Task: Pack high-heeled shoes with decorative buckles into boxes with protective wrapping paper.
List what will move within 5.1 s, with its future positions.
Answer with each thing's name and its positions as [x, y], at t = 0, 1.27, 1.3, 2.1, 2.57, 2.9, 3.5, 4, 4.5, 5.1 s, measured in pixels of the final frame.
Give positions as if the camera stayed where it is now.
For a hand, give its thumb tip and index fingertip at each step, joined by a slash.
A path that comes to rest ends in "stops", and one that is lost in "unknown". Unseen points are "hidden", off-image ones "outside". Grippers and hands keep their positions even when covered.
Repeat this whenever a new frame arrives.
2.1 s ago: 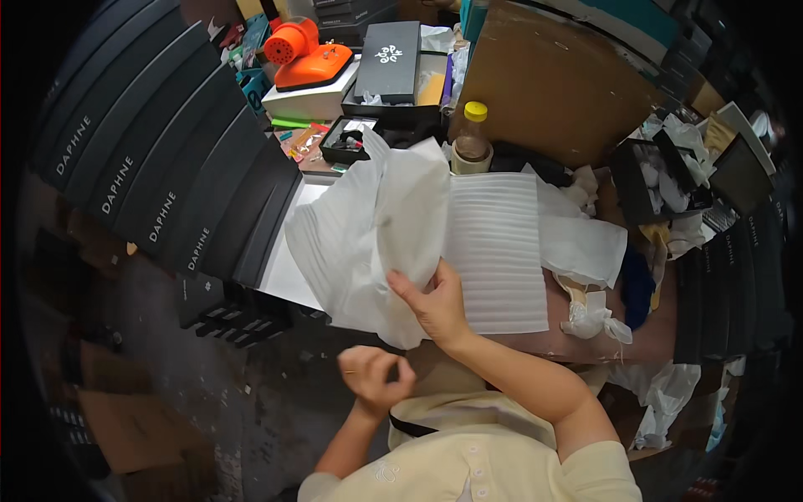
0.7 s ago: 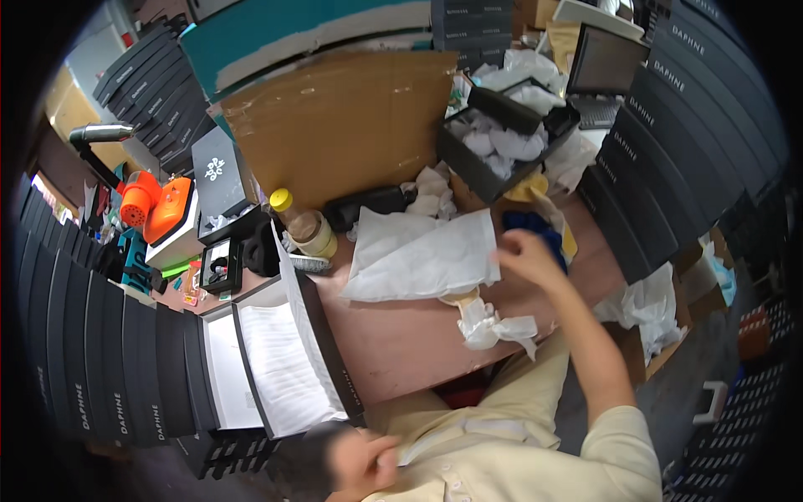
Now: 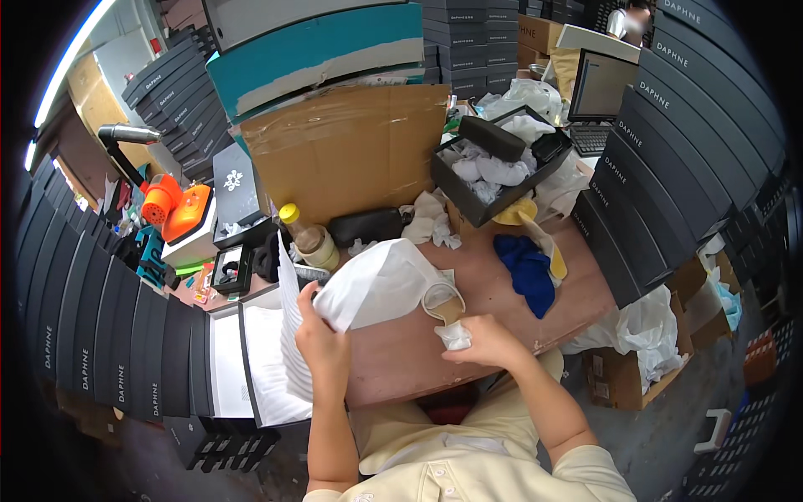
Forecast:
white ribbed foam sheet: [289, 339] [289, 339] [289, 339] [289, 339] [289, 339] [282, 333] [343, 303] [293, 348] hidden hidden
white dust bag: [376, 284] [442, 347] [447, 347] [433, 310] [466, 366] [433, 308] [301, 352] hidden hidden hidden
dark shoebox lid with white logo: [228, 364] [228, 364] [228, 364] [228, 364] [228, 364] [228, 364] [228, 364] [230, 363] [238, 321] [276, 345]
left hand: [334, 315]/[316, 289] [390, 321]/[396, 301] [389, 314]/[396, 297] [424, 432]/[390, 375] [414, 391]/[405, 357] [312, 364]/[295, 341] [289, 390]/[279, 372] [258, 402]/[258, 393] [209, 454]/[206, 428] [242, 373]/[252, 375]
right hand: [448, 356]/[454, 338] [463, 392]/[486, 371] [477, 383]/[499, 368] [469, 323]/[491, 289] [497, 319]/[474, 297] [419, 241]/[363, 251] [257, 324]/[250, 296] [267, 378]/[254, 346] [268, 322]/[276, 284] [286, 341]/[310, 319]

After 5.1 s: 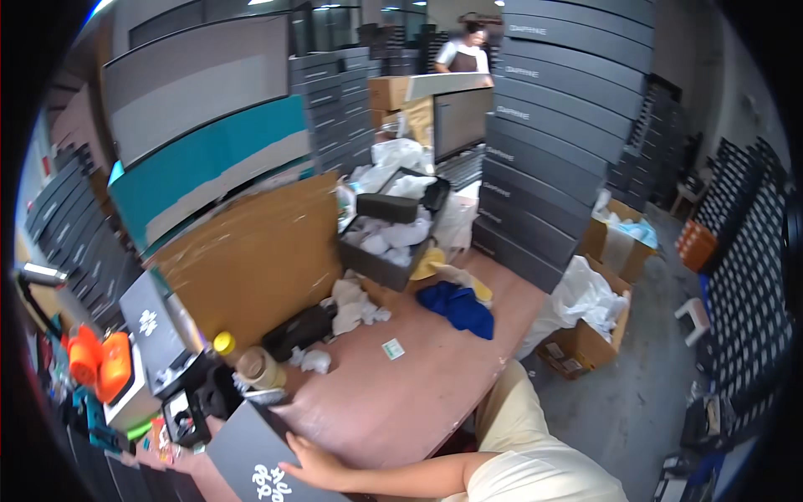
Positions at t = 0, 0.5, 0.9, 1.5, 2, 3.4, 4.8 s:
dark shoebox base: hidden hidden [515, 339] [537, 333] hidden outside hidden
dark shoebox lid with white logo: [270, 471] [289, 450] [496, 326] [531, 324] [664, 35] outside hidden
blue cloth: [458, 307] [458, 307] [445, 324] [425, 347] [432, 339] stops
left hand: outside [299, 465]/[311, 458] [494, 380]/[447, 357] [443, 334]/[433, 320] [728, 112]/[704, 47] [598, 58]/[591, 27] unknown
right hand: [280, 464]/[291, 435] [318, 440]/[310, 408] [595, 357]/[566, 338] [605, 335]/[586, 337] [742, 102]/[711, 66] [674, 32]/[673, 21] [360, 433]/[315, 422]

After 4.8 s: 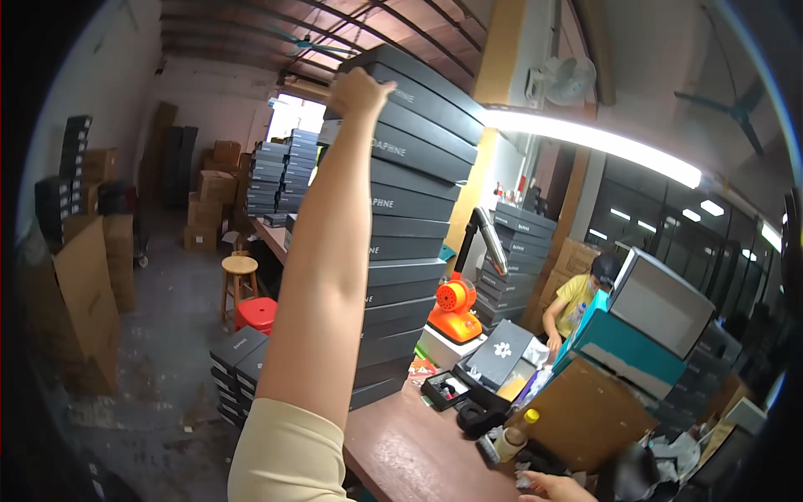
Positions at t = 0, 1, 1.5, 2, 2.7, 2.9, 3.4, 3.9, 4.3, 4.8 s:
dark shoebox base: [408, 107] [464, 435] outside [456, 501] stops
dark shoebox lid with white logo: [414, 82] [473, 488] outside [438, 409] [461, 425] stops
white dust bag: hidden hidden hidden outside outside outside [442, 501] [437, 492] [432, 471] [468, 494]
left hand: [395, 86]/[362, 82] outside [436, 492]/[429, 501] [396, 456]/[389, 419] [433, 486]/[439, 472] [441, 490]/[433, 475] [436, 493]/[436, 475] outside/[433, 457] [367, 420]/[373, 404] [388, 441]/[395, 434]
right hand: [525, 497]/[527, 472] [544, 453]/[517, 438] outside/[504, 498] outside outside/[471, 485] [483, 500]/[492, 488] outside outside outside outside

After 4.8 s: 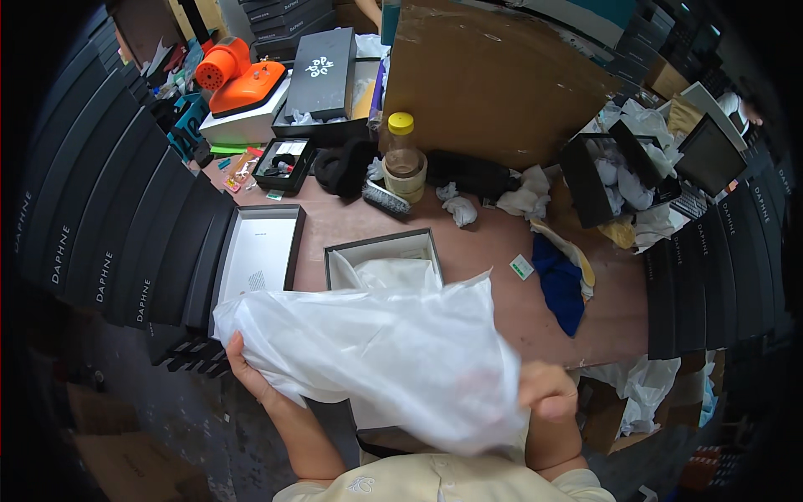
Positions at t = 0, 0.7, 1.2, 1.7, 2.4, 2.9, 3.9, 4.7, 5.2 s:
dark shoebox base: [385, 279] [385, 279] [385, 279] [385, 279] [383, 348] [343, 279] stops
white dust bag: [376, 358] [413, 369] [264, 309] [345, 350] [302, 304] [288, 228] stops
white dust bag: [395, 276] [395, 276] [395, 276] [398, 298] [460, 223] [409, 313] [451, 361] [385, 350] [285, 278]
cream high-heeled shoe with jeweled bow: hidden hidden [548, 289] [527, 286] stops
cream high-heeled shoe with jeweled bow: hidden hidden hidden hidden hidden hidden hidden [534, 391] [464, 304]
translucent plastic toe wrap: hidden hidden [513, 245] [496, 248] stops
left hand: [237, 334]/[251, 298] [308, 380]/[307, 350] [231, 389]/[251, 360] [414, 399]/[402, 393] [340, 335]/[344, 324] [331, 360]/[343, 256] [330, 335]/[340, 304] [255, 325]/[251, 304] [321, 333]/[314, 327]
right hand: [524, 408]/[497, 397] [450, 365]/[435, 332] [560, 339]/[582, 305] [404, 276]/[395, 260] [494, 250]/[514, 171] [487, 369]/[501, 306] [539, 456]/[506, 453] [533, 399]/[529, 388] [485, 371]/[496, 370]

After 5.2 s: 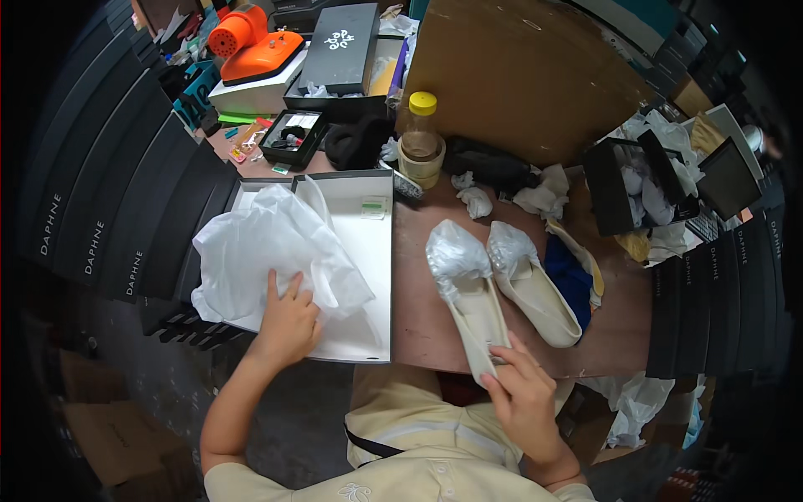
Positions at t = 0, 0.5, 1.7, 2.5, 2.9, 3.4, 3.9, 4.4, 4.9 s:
white dust bag: [282, 261] [307, 248] stops
cream high-heeled shoe with jeweled bow: [472, 304] [441, 319] [449, 344] [466, 347] [456, 354] [467, 313] [451, 295] stops
translucent plastic toe wrap: [455, 252] [436, 267] [433, 267] [425, 285] [413, 262] [533, 194] stops
white toe shaper insert: hidden hidden hidden hidden hidden hidden [489, 183] [455, 195] [455, 195]
left hand: [317, 320]/[310, 313] [403, 395]/[401, 353] [443, 370]/[440, 317] [456, 380]/[450, 316] [449, 379]/[441, 320] [476, 348]/[445, 300] [465, 324]/[445, 292] [466, 341]/[448, 311] [470, 350]/[456, 322]
right hand: [486, 377]/[499, 376] [453, 327]/[464, 304] [483, 281]/[482, 274] [433, 292]/[420, 255] [431, 259]/[430, 240] [459, 298]/[463, 292] [490, 260]/[507, 232] [406, 297]/[433, 282] [406, 302]/[430, 280]

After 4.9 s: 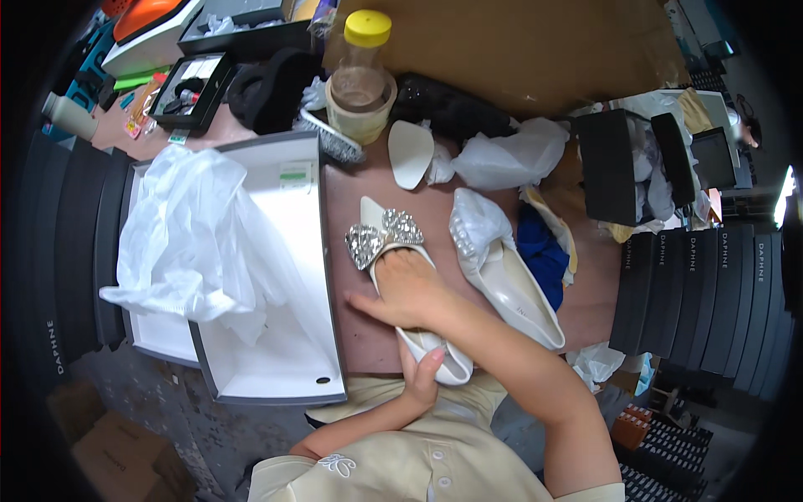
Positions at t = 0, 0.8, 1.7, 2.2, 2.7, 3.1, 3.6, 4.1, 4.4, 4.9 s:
cream high-heeled shoe with jeweled bow: [506, 274] [512, 279] [431, 331] [443, 345] [445, 352] [433, 356] [417, 322] [422, 312] [417, 305] [418, 315]
cream high-heeled shoe with jeweled bow: [408, 291] [448, 337] [522, 346] stops
translucent plastic toe wrap: [479, 223] [484, 243] [424, 265] [445, 323] [425, 362] [435, 345] [650, 143] [427, 282] stops
white toe shaper insert: hidden hidden hidden hidden hidden hidden [420, 305] [427, 312] [532, 159] [469, 200]
left hand: [435, 352]/[412, 309] [458, 348]/[432, 302] [455, 381]/[413, 328] [457, 384]/[412, 330] [454, 391]/[421, 337] [423, 395]/[433, 348] [421, 376]/[414, 329] [430, 357]/[408, 309] [427, 342]/[416, 305] [425, 346]/[418, 308]
right hand: [351, 296]/[377, 258] [542, 347]/[560, 329] [445, 326]/[446, 311] [430, 371]/[439, 360] [452, 342]/[446, 320] [493, 316]/[498, 316] [513, 227]/[532, 202] [451, 329]/[459, 327] [450, 273]/[478, 232] [389, 266]/[394, 240]

